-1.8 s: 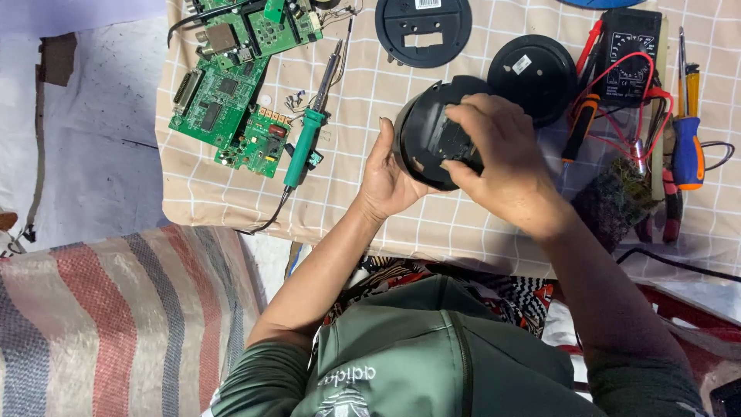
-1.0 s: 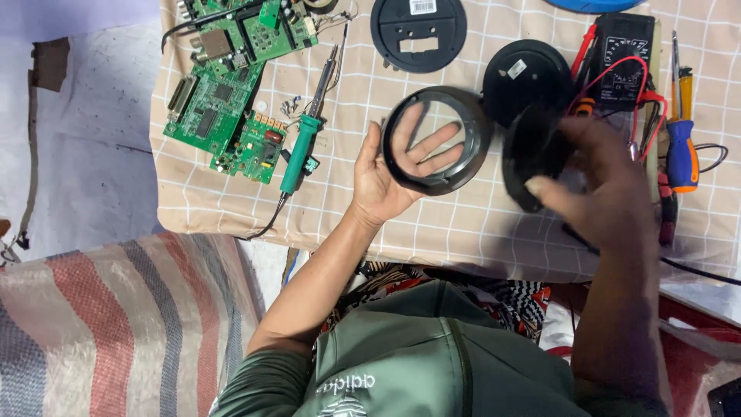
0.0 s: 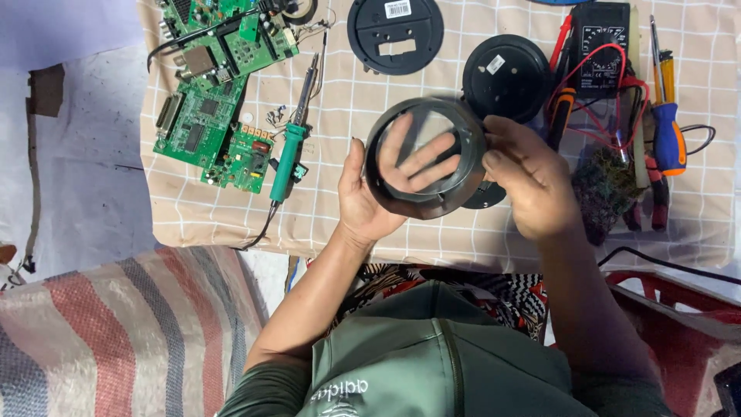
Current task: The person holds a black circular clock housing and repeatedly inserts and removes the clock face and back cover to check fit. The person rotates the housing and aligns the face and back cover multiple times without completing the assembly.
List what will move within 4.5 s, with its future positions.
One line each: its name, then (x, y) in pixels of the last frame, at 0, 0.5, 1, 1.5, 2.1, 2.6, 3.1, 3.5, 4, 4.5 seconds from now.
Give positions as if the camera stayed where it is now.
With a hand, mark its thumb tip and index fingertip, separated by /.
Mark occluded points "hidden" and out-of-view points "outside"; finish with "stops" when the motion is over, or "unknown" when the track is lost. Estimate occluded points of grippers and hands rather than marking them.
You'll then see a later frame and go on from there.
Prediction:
black ring clock housing with clear lens: (426, 158) (432, 178) (443, 186) (442, 176) (441, 185) (432, 196) (432, 201) (435, 199) (444, 198) (449, 184)
left hand: (349, 142)/(405, 115) (363, 142)/(432, 131) (370, 142)/(449, 136) (366, 144)/(440, 126) (380, 146)/(437, 154) (371, 151)/(428, 160) (363, 153)/(426, 162) (354, 158)/(406, 155) (388, 167)/(425, 165) (378, 136)/(438, 145)
right hand: (486, 159)/(488, 122) (464, 172)/(476, 142) (491, 157)/(494, 140) (478, 156)/(504, 122) (492, 154)/(474, 142) (474, 165)/(460, 149) (464, 183)/(463, 153) (469, 175)/(461, 152) (476, 172)/(472, 154) (488, 158)/(486, 143)

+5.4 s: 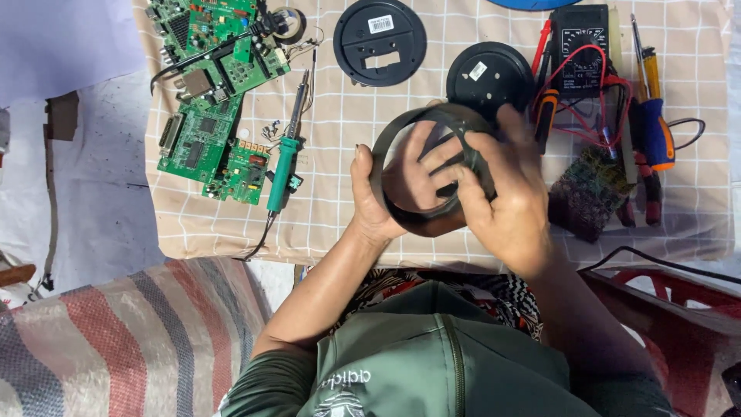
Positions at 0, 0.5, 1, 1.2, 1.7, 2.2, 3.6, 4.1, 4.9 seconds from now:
black ring clock housing with clear lens: (434, 169) (431, 170) (439, 165) (441, 168) (452, 172) (451, 165) (455, 155) (451, 154) (443, 172)
left hand: (356, 149)/(432, 120) (351, 146)/(434, 120) (368, 148)/(445, 129) (367, 152)/(441, 133) (428, 176)/(423, 150) (428, 168)/(416, 144) (425, 172)/(415, 147) (424, 168)/(412, 144) (370, 143)/(445, 131)
right hand: (467, 165)/(473, 135) (483, 156)/(510, 109) (493, 154)/(499, 123) (501, 148)/(502, 119) (493, 141)/(498, 122) (491, 141)/(497, 123) (483, 150)/(503, 122) (476, 157)/(504, 121) (456, 171)/(495, 130)

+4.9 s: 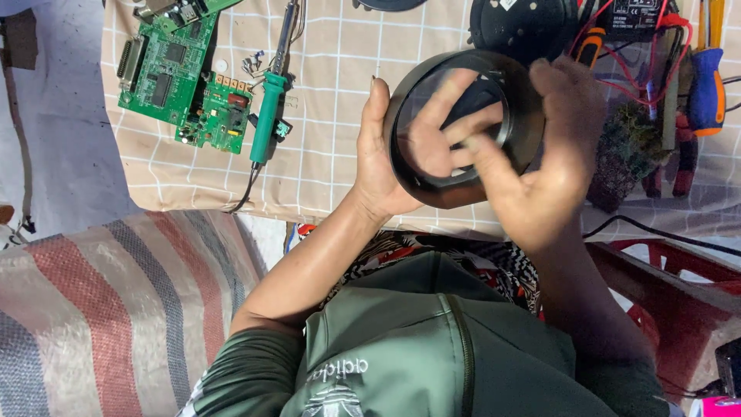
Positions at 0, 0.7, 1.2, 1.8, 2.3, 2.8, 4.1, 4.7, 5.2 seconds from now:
black ring clock housing with clear lens: (463, 127) (457, 126) (463, 130) (376, 93) (383, 102) (385, 97) (417, 112) (422, 117) (444, 102)
clock face with black backing and movement: (486, 116) (486, 116) (486, 116) (486, 116) (486, 122) (494, 140) (522, 129) (522, 129) (534, 122)
left hand: (374, 84)/(470, 74) (384, 81)/(472, 70) (390, 87)/(477, 76) (302, 81)/(374, 52) (310, 87)/(384, 63) (310, 85)/(387, 59) (340, 87)/(425, 69) (346, 84)/(431, 72) (368, 65)/(461, 53)
right hand: (480, 127)/(540, 74) (438, 160)/(481, 48) (470, 147)/(529, 36) (503, 142)/(531, 103) (463, 156)/(490, 94) (501, 168)/(535, 103) (589, 115)/(558, 82) (587, 112)/(546, 73) (605, 114)/(551, 62)

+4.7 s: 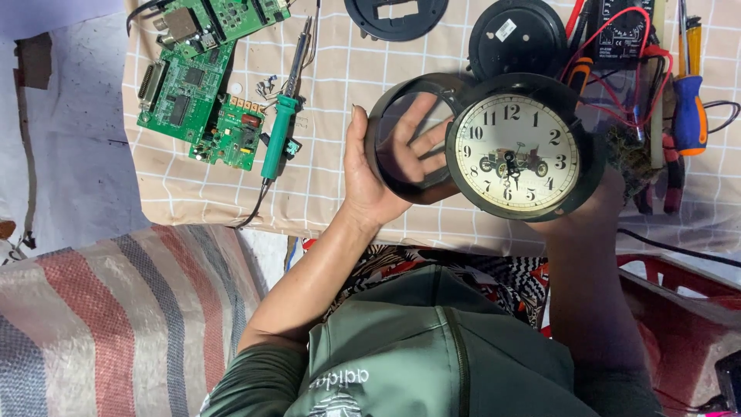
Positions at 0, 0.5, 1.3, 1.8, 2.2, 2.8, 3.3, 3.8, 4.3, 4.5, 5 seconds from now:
black ring clock housing with clear lens: (425, 138) (445, 125) outside outside outside outside outside (476, 11) (482, 11) (483, 11) (489, 4)
clock face with black backing and movement: (518, 149) (528, 143) outside outside outside outside outside outside outside outside outside
left hand: (355, 108)/(433, 98) (375, 92)/(459, 82) outside outside outside outside outside outside outside outside outside
right hand: (575, 135)/(538, 100) (591, 136)/(541, 90) outside outside (450, 6)/outside (496, 6)/outside (469, 27)/outside (467, 41)/(461, 3) (477, 47)/(460, 2) (480, 51)/outside (480, 42)/outside

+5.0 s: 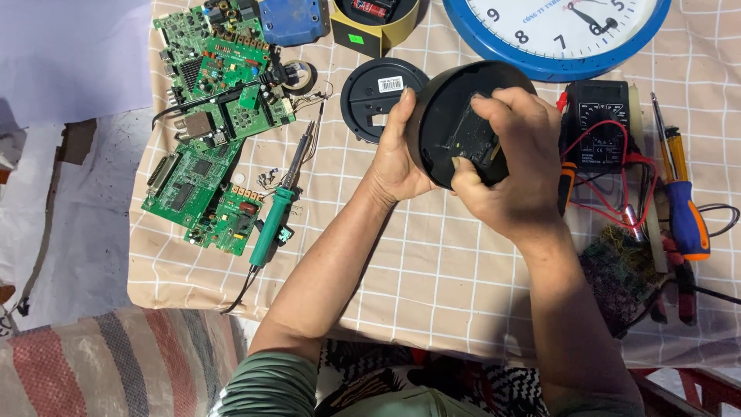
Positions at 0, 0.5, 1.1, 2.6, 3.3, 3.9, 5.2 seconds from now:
clock face with black backing and movement: (477, 127) (501, 118) (482, 141) (480, 137) (533, 105) (548, 108) (570, 104)
left hand: (407, 87)/(472, 107) (408, 89)/(487, 109) (420, 91)/(484, 133) (420, 90)/(483, 130) (408, 89)/(486, 95) (402, 89)/(479, 88) (394, 88)/(471, 82)
right hand: (463, 155)/(474, 105) (500, 152)/(520, 99) (484, 176)/(470, 119) (475, 167)/(476, 112) (542, 143)/(591, 72) (587, 108)/(564, 73) (622, 107)/(592, 63)

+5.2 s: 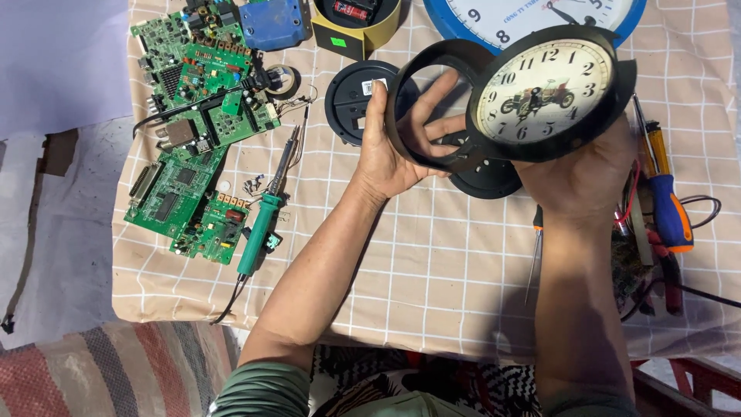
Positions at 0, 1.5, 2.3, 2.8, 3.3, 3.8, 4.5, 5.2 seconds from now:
clock face with black backing and movement: (548, 95) (572, 72) (562, 78) (561, 71) (567, 44) (593, 22) (461, 101) (448, 107)
left hand: (376, 85)/(453, 77) (367, 86)/(453, 78) (373, 85)/(457, 82) (374, 85)/(456, 81) (373, 83)/(456, 81) (368, 85)/(453, 81) (372, 88)/(452, 96) (377, 87)/(443, 90)
right hand: (597, 96)/(568, 54) (608, 90)/(585, 54) (591, 104)/(579, 59) (561, 116)/(566, 66) (571, 83)/(566, 13) (697, 17)/outside (467, 141)/(491, 49) (452, 144)/(450, 67)

